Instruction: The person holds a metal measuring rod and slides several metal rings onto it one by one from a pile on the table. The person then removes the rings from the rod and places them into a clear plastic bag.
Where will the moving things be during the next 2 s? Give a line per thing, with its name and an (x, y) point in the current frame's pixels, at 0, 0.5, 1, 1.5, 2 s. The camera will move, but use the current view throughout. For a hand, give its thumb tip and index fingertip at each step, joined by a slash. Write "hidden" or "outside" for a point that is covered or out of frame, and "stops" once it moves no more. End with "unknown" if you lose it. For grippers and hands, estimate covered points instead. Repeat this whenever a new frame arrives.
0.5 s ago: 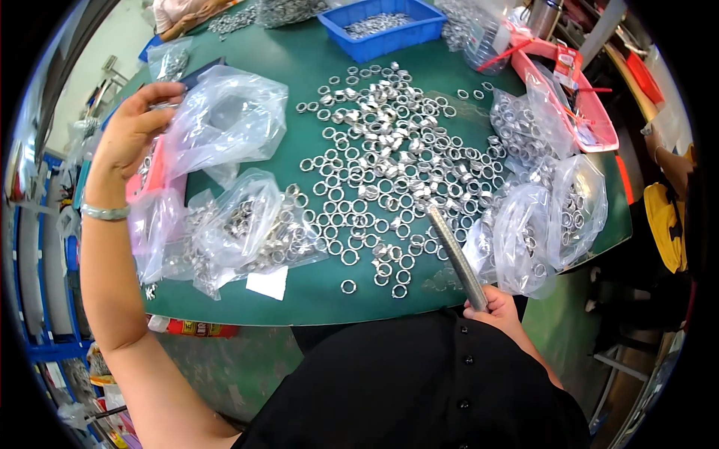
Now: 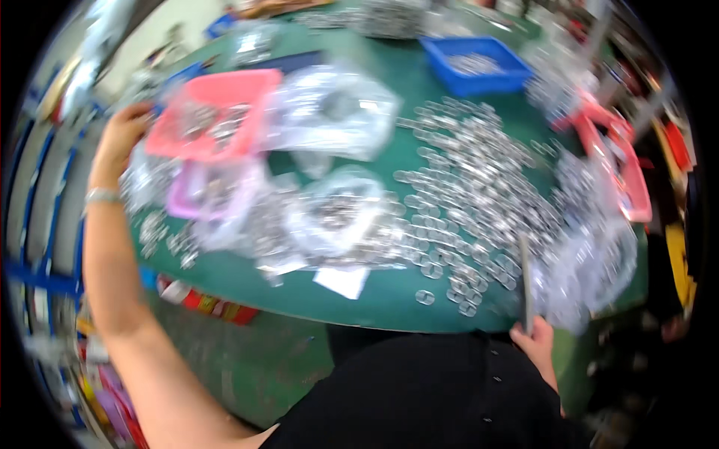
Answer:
metal measuring rod: (526, 284) (534, 283) (531, 290) (524, 289) (501, 300)
left hand: (149, 122)/(154, 106) (152, 78)/(151, 68) (170, 95)/(168, 95) (213, 39)/(208, 32) (477, 172)/(470, 131)

